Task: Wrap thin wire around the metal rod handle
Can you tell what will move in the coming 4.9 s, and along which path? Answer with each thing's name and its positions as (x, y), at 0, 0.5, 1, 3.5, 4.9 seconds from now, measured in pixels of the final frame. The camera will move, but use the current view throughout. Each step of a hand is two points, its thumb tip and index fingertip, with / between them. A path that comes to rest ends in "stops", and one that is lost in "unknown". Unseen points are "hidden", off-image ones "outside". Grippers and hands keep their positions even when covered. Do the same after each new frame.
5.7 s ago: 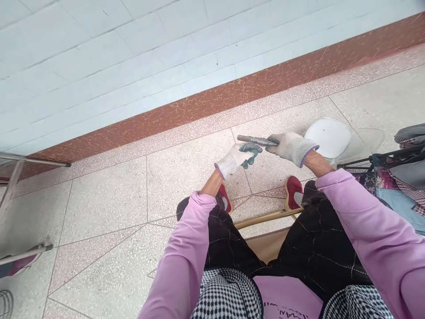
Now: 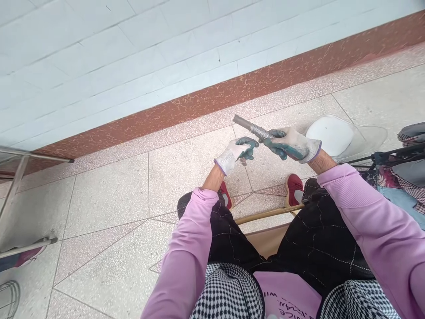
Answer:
metal rod with wire wrapping: (266, 136) (267, 136) (268, 135) hidden (265, 146)

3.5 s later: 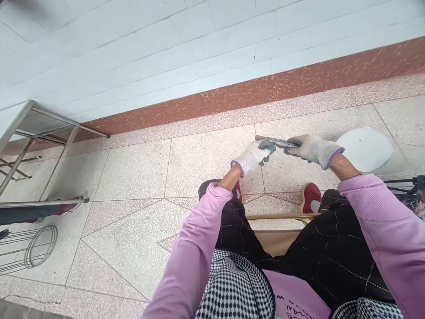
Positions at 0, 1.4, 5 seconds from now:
left hand: (275, 150)/(274, 150) (278, 149)/(276, 149) (270, 143)/(271, 147)

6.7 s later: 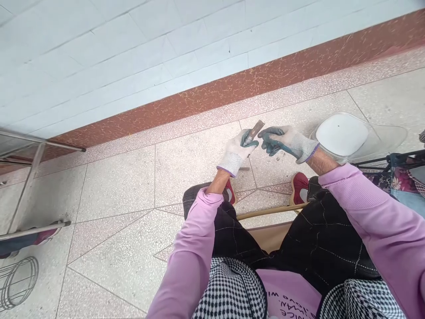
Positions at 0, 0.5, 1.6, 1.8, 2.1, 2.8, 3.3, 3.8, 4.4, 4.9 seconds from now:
metal rod with wire wrapping: (248, 139) (245, 138) (243, 136) (243, 137) (243, 138) (230, 143) (208, 141) (203, 153) (190, 205) (188, 201)
thin silver wire: (268, 147) (270, 148) (267, 112) (268, 115) (270, 119) (274, 130) (294, 127) (305, 121) (300, 147) (316, 138)
left hand: (256, 144)/(255, 136) (255, 143)/(252, 136) (253, 140)/(250, 133) (253, 140)/(250, 136) (253, 141)/(251, 136) (232, 118)/(230, 130) (207, 120)/(206, 125) (203, 134)/(199, 137) (191, 185)/(185, 185) (186, 179)/(182, 185)
right hand: (259, 141)/(259, 140) (260, 140)/(258, 131) (276, 108)/(274, 120) (283, 109)/(275, 114) (271, 127)/(270, 122) (270, 137)/(269, 128) (292, 131)/(285, 127) (302, 121)/(298, 113) (311, 147)/(309, 141) (360, 122)/(354, 117)

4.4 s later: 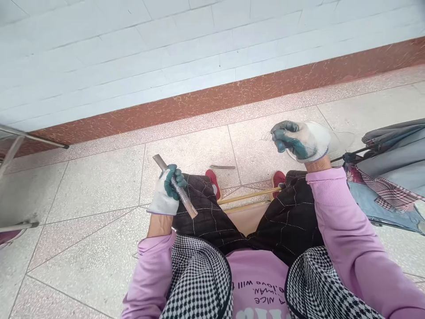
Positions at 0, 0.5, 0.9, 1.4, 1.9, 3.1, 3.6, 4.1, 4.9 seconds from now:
metal rod with wire wrapping: (176, 186) (174, 184) (179, 176) (199, 169) (214, 165) (220, 162) (219, 160) (214, 165) (190, 171)
thin silver wire: (267, 136) (278, 129) (274, 129) hidden hidden hidden hidden hidden hidden
left hand: (178, 168)/(172, 169) (174, 163)/(170, 170) (178, 158)/(174, 166) (212, 159)/(205, 159) (232, 154)/(226, 155) (226, 170)/(227, 168) (227, 166)/(226, 163) (229, 166)/(222, 163) (202, 155)/(191, 165)
right hand: (273, 134)/(274, 132) (301, 115)/(302, 114) (290, 117)/(290, 116) (290, 119)/(295, 109) (238, 162)/(233, 166) unknown

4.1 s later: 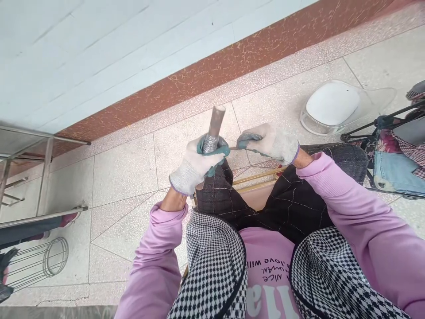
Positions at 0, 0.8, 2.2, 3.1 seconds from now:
metal rod with wire wrapping: (209, 149) (185, 158) (215, 161) (219, 162)
left hand: (226, 149)/(218, 146) (193, 140)/(186, 151) (232, 157)/(226, 155) (236, 152)/(229, 156)
right hand: (242, 146)/(237, 150) (237, 161)/(232, 162) (247, 154)/(240, 153) (245, 152)/(243, 155)

